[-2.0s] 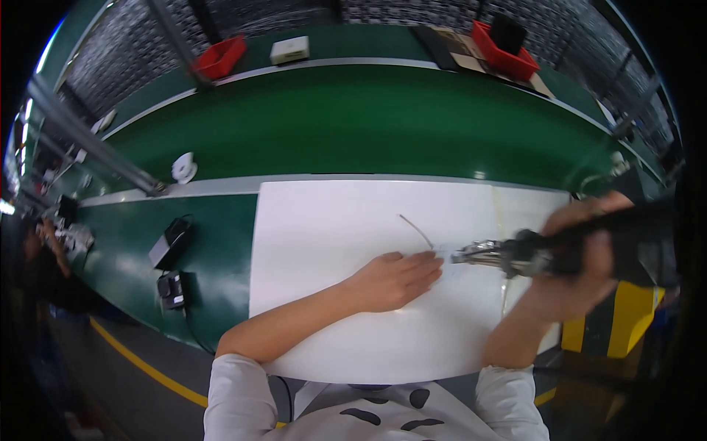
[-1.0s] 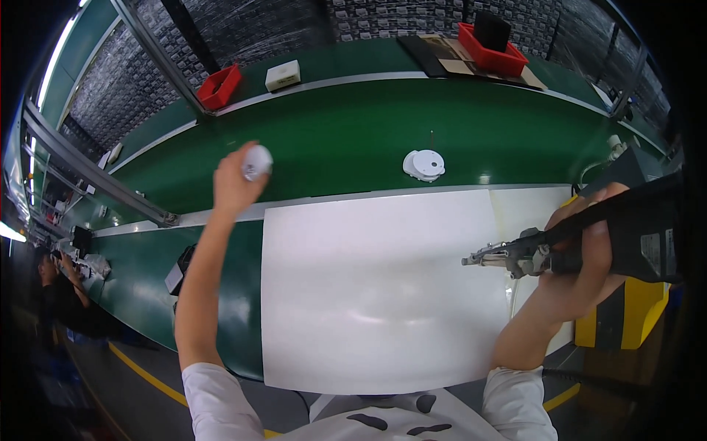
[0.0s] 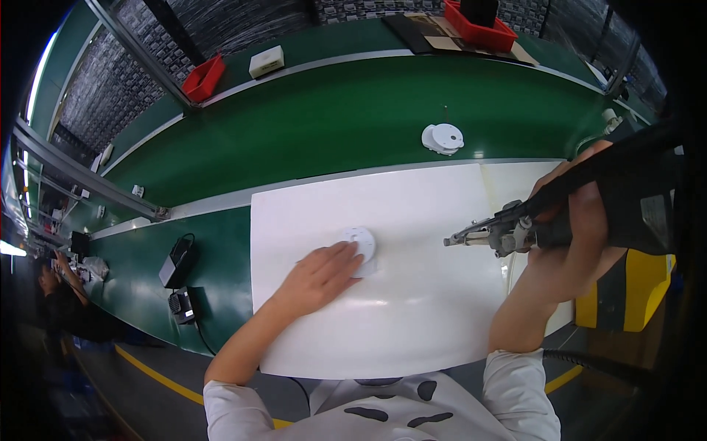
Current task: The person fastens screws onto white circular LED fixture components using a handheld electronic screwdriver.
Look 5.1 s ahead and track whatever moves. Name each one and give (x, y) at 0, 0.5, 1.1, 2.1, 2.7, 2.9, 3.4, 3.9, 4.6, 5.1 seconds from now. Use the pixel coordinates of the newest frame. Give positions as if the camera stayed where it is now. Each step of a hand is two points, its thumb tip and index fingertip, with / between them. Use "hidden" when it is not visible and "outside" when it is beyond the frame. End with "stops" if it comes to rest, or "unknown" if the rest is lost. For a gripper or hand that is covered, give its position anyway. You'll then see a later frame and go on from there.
black electric screwdriver: (558, 222) (531, 219) (521, 215) (550, 222) (516, 222) (507, 215) (562, 232) (560, 222) stops
white round LED fixture: (359, 248) (409, 235) (406, 232) (427, 243) (419, 244) (417, 243) (399, 222) (421, 139) stops
white round LED fixture: (138, 191) (138, 191) (138, 191) (138, 191) (138, 191) (138, 191) (138, 191) (138, 191) (144, 169) (352, 191)
left hand: (357, 277)/(357, 254) (415, 274)/(428, 253) (414, 273)/(428, 253) (422, 285)/(432, 267) (417, 282)/(429, 266) (416, 282)/(429, 266) (407, 255)/(414, 227) (184, 188)/(174, 183) (183, 189)/(179, 186) (319, 192)/(325, 194)
right hand: (571, 177)/(574, 148) (550, 182)/(553, 147) (535, 186)/(541, 147) (600, 198)/(596, 149) (542, 185)/(541, 143) (521, 182)/(526, 141) (622, 220)/(615, 164) (587, 190)/(588, 143) (575, 190)/(583, 148) (574, 184)/(581, 147)

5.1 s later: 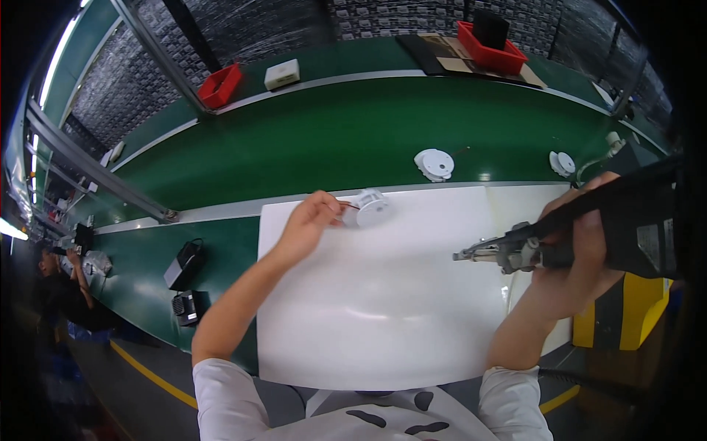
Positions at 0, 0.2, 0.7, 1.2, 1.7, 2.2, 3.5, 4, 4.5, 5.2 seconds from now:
black electric screwdriver: (563, 244) (558, 242) (532, 249) (506, 249) (514, 247) (541, 247) (498, 231) (556, 242) (543, 242) (531, 246)
white round LED fixture: (368, 208) (401, 265) (425, 264) (416, 257) (420, 256) (430, 270) (434, 270) (479, 164) stops
left hand: (334, 207)/(339, 210) (384, 245)/(386, 250) (413, 301)/(428, 285) (416, 295)/(419, 284) (422, 294)/(426, 282) (421, 305)/(430, 288) (414, 299)/(431, 286) (398, 257)/(391, 217) unknown
right hand: (577, 209)/(585, 175) (582, 211)/(584, 177) (555, 237)/(561, 176) (530, 217)/(532, 174) (535, 217)/(535, 178) (583, 232)/(582, 186) (502, 211)/(511, 155) (582, 208)/(587, 180) (565, 214)/(575, 175) (543, 218)/(564, 185)

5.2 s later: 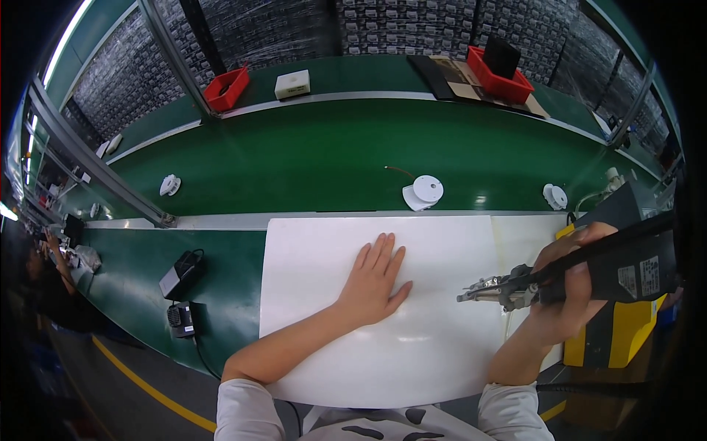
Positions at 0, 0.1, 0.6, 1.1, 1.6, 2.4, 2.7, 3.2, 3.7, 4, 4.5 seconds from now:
black electric screwdriver: (558, 281) (558, 282) (553, 286) (543, 285) (544, 286) (540, 287) (549, 287) (545, 288) (528, 279) (528, 280) (523, 271)
white round LED fixture: (170, 185) (170, 185) (170, 185) (170, 185) (170, 185) (225, 181) (399, 266) (438, 290) (430, 272) stops
right hand: (571, 257)/(588, 229) (573, 256)/(590, 231) (572, 263)/(581, 229) (563, 263)/(573, 227) (563, 260)/(573, 231) (557, 262)/(568, 232) (573, 264)/(581, 228) (569, 267)/(572, 226) (552, 257)/(551, 215) (547, 251)/(551, 214) (533, 244)/(546, 205)

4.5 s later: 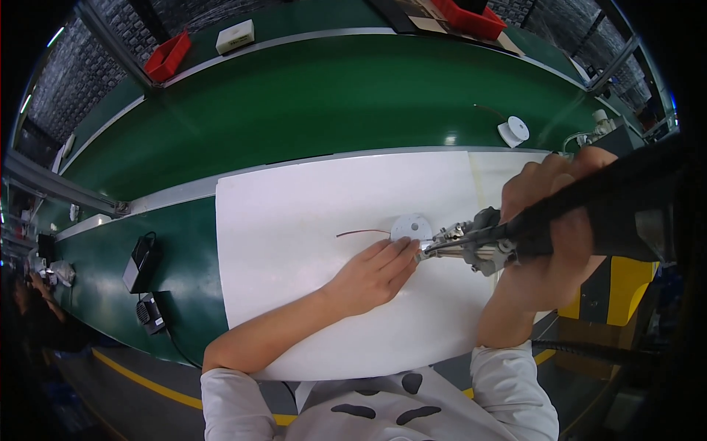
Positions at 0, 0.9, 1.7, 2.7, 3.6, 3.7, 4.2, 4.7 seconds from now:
black electric screwdriver: (539, 228) (549, 244) (546, 247) (569, 237) (559, 240) stops
white round LED fixture: (412, 232) (440, 259) (412, 265) (267, 99) stops
left hand: (402, 273)/(412, 259) (409, 284)/(423, 268) (407, 284)/(422, 268) (359, 218)/(355, 187) unknown
right hand: (556, 192)/(564, 139) (596, 204)/(594, 165) (583, 208)/(577, 162) (605, 216)/(603, 159) (593, 204)/(597, 168) (591, 207)/(596, 168) (587, 208)/(596, 169) (586, 211)/(593, 174)

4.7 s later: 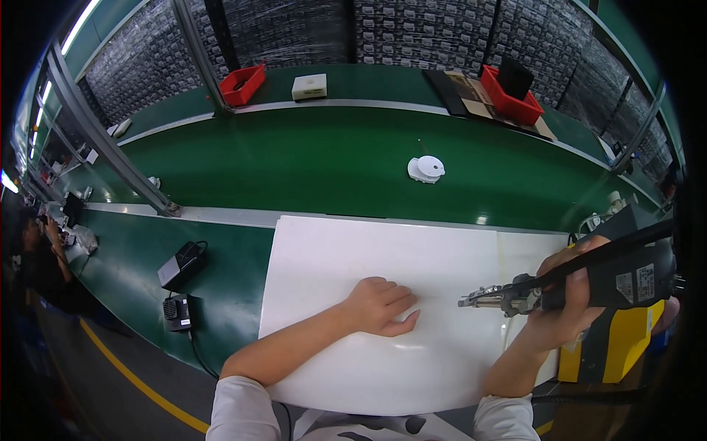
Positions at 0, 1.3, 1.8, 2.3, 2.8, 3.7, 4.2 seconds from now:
black electric screwdriver: (559, 289) (561, 291) (559, 288) (556, 288) (555, 286) (546, 286) (530, 278)
white round LED fixture: (154, 183) (154, 183) (154, 183) (176, 185) (287, 165) (459, 279) (459, 272)
left hand: (414, 308)/(412, 301) (411, 310)/(395, 312) (335, 216)/(326, 211) (195, 193)/(196, 194) (265, 151)/(265, 147) (413, 319)/(433, 306) (423, 319)/(434, 307)
right hand: (578, 264)/(586, 241) (585, 266)/(592, 235) (582, 264)/(591, 232) (582, 270)/(587, 241) (571, 268)/(584, 236) (564, 265)/(570, 239) (546, 258)/(554, 229)

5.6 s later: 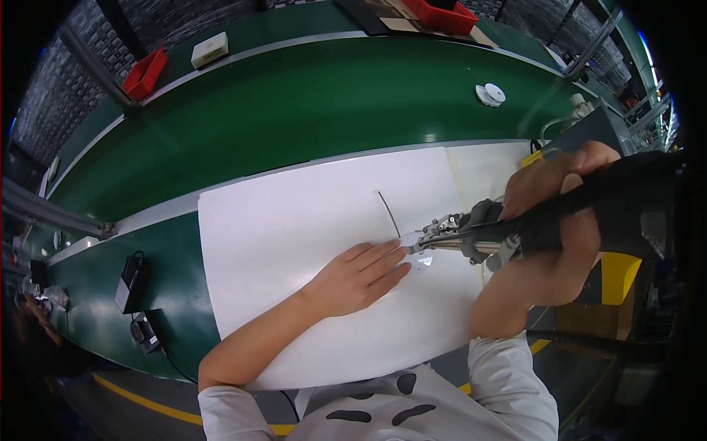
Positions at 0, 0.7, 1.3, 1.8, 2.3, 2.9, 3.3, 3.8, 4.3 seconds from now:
black electric screwdriver: (541, 227) (526, 235) (511, 216) (540, 222) (545, 222) (548, 219) (545, 222) (542, 228) (542, 228)
white round LED fixture: (415, 249) (407, 252) (398, 257) (217, 129) stops
left hand: (391, 279)/(405, 265) (387, 281)/(406, 265) (381, 277)/(397, 262) (352, 232)/(333, 189) (352, 233)/(335, 196) stops
right hand: (577, 179)/(572, 151) (563, 210)/(552, 156) (528, 182)/(534, 130) (579, 198)/(572, 142) (577, 188)/(574, 137) (582, 189)/(574, 132) (581, 197)/(576, 135) (580, 201)/(573, 140) (578, 204)/(576, 144)

